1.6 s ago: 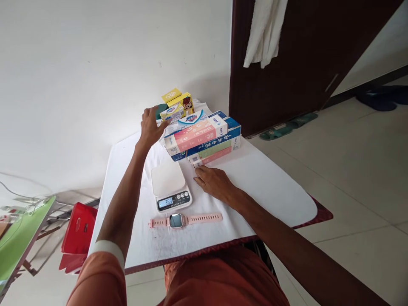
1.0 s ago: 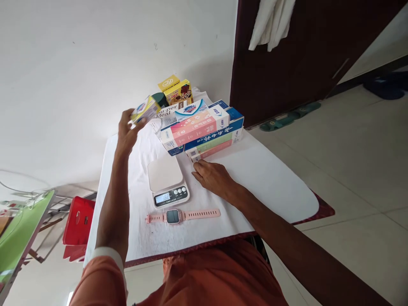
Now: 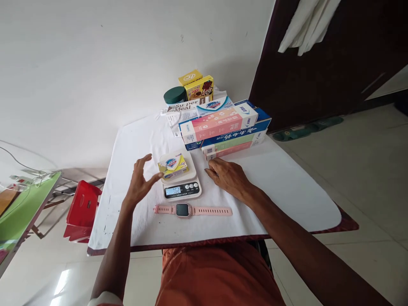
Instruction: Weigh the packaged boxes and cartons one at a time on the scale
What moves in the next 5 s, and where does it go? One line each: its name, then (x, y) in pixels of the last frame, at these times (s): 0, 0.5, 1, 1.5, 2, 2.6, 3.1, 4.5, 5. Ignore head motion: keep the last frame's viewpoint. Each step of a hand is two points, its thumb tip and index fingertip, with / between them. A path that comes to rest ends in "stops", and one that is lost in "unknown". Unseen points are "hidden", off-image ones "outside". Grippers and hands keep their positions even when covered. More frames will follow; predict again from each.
small yellow and white soap box: (173, 165) (173, 164) (137, 144) (132, 135) (129, 136) stops
pink toothpaste box: (218, 124) (218, 124) (218, 124) (218, 124) (218, 124) (206, 119) (177, 169) (136, 154) (132, 144)
left hand: (162, 172)/(154, 156) (173, 174)/(167, 156) (138, 149)/(132, 143) (138, 138)/(127, 129) (192, 128)/(187, 114) (192, 136)/(182, 122) (167, 179)/(162, 166) (133, 163)/(127, 154) (130, 151)/(124, 145)

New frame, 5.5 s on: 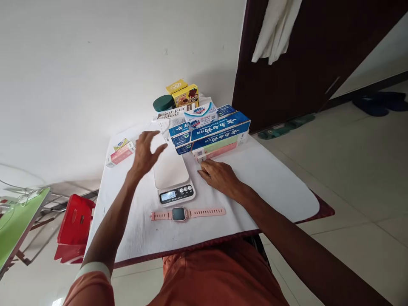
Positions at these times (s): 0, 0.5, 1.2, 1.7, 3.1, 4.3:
blue toothpaste box: (220, 131) (220, 129) (224, 136) (169, 174) (123, 145) (119, 144)
left hand: (166, 145)/(160, 133) (199, 152)/(191, 133) (208, 149)/(199, 138) (158, 185)/(154, 173) (120, 154)/(115, 148) (205, 124)/(199, 107)

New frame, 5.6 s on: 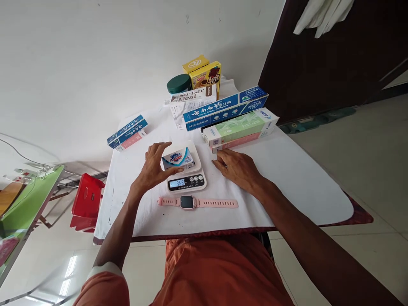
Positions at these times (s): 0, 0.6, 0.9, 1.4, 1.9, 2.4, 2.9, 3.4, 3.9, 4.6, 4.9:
blue toothpaste box: (127, 131) (127, 131) (127, 131) (127, 131) (127, 131) (128, 128) (135, 127) (137, 120) (129, 130) stops
white and blue soap box: (178, 159) (165, 138) (142, 95) (148, 108) (147, 115) stops
green toothpaste box: (241, 128) (241, 128) (241, 128) (241, 128) (241, 128) (241, 128) (241, 128) (241, 128) (241, 128) (243, 127) (250, 124)
left hand: (183, 169)/(173, 145) (169, 143)/(162, 133) (143, 98)/(137, 92) (150, 113)/(146, 106) (151, 118)/(146, 113) (128, 141)/(122, 137) (133, 138)/(129, 130) (143, 127)/(133, 113) (210, 121)/(204, 106) (235, 144)/(221, 131) (240, 139)/(232, 126)
right hand: (215, 160)/(219, 166) (216, 159)/(219, 165) (216, 158)/(220, 165) (218, 154)/(222, 162) (217, 153)/(222, 161) (214, 154)/(222, 162) (214, 154)/(222, 163) (216, 158)/(219, 163) (216, 159)/(215, 160) (216, 160)/(214, 156) (217, 160)/(217, 158)

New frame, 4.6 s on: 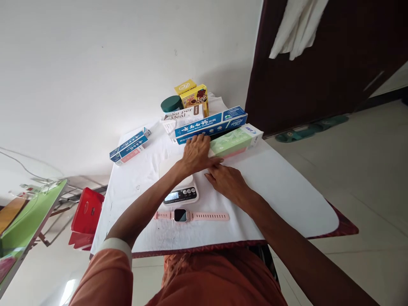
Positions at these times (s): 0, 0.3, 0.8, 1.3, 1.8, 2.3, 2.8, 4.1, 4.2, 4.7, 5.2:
green toothpaste box: (229, 142) (235, 140) (180, 169) (174, 174) (175, 172) (131, 160) (134, 155) (128, 158) stops
blue toothpaste box: (211, 126) (211, 126) (211, 126) (211, 126) (211, 126) (211, 126) (211, 126) (173, 151) (169, 164) (174, 170) (170, 171)
left hand: (224, 157)/(211, 146) (228, 153)/(220, 141) (175, 182)/(171, 167) (169, 181)/(162, 161) (169, 184)/(165, 170) (130, 168)/(125, 160) (133, 162)/(129, 154) (163, 162)/(156, 151) (160, 174)/(154, 163) (165, 182)/(158, 165) (161, 177)/(151, 158)
right hand: (209, 173)/(207, 168) (209, 173)/(210, 171) (208, 173)/(209, 174) (208, 172)/(211, 177) (208, 173)/(211, 177) (209, 172)/(212, 178) (209, 171)/(210, 175) (208, 172)/(209, 172) (208, 171)/(209, 174) stops

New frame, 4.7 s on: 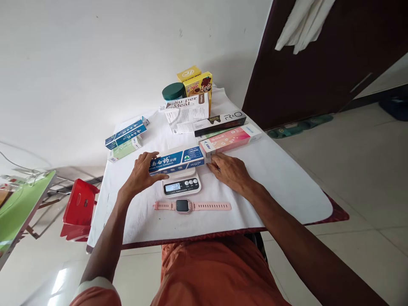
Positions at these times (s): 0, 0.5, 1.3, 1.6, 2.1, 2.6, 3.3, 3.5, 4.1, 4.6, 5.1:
blue toothpaste box: (176, 161) (172, 161) (131, 144) (120, 127) (123, 122) (126, 126) (121, 128) stops
pink toothpaste box: (229, 139) (229, 139) (229, 139) (229, 139) (229, 139) (229, 139) (229, 139) (235, 137) (207, 127) (182, 160) (181, 161)
left hand: (167, 173)/(159, 156) (163, 168)/(153, 147) (131, 156)/(125, 145) (120, 137)/(113, 128) (122, 131)/(117, 123) (128, 131)/(119, 120) (228, 146)/(218, 139) (230, 150)/(222, 137) (198, 145)/(192, 133) (173, 171)/(171, 160) (174, 166)/(168, 147)
right hand: (210, 163)/(212, 168) (210, 164)/(212, 167) (209, 165)/(216, 171) (209, 164)/(217, 171) (210, 164)/(216, 170) (210, 163)/(214, 169) (211, 162)/(209, 159) (211, 163)/(209, 159) (210, 163)/(211, 164) (211, 163)/(213, 168) (210, 163)/(213, 168)

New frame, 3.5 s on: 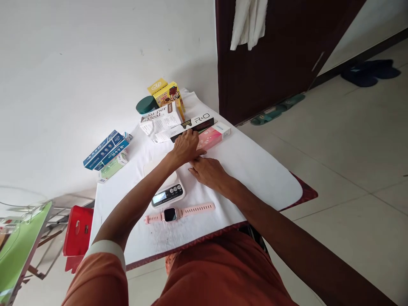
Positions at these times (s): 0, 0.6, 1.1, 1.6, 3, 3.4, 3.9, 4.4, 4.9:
pink toothpaste box: (209, 138) (177, 136) (163, 171) (160, 172) (126, 162) (118, 172) stops
black and white R&O box: (194, 125) (194, 125) (194, 125) (194, 125) (194, 125) (192, 126) (193, 125) (160, 155) (160, 172)
left hand: (205, 151)/(197, 141) (172, 154)/(164, 144) (156, 183)/(152, 173) (154, 179)/(146, 161) (134, 162)/(129, 154) (181, 138)/(174, 133) (188, 139)/(180, 137) (150, 169)/(145, 163) (151, 186)/(146, 174)
right hand: (191, 168)/(190, 163) (190, 168)/(193, 168) (191, 168)/(195, 171) (191, 168)/(195, 172) (191, 166)/(195, 171) (191, 166)/(193, 167) (191, 167)/(194, 169) (191, 169)/(194, 172) (191, 169)/(196, 174)

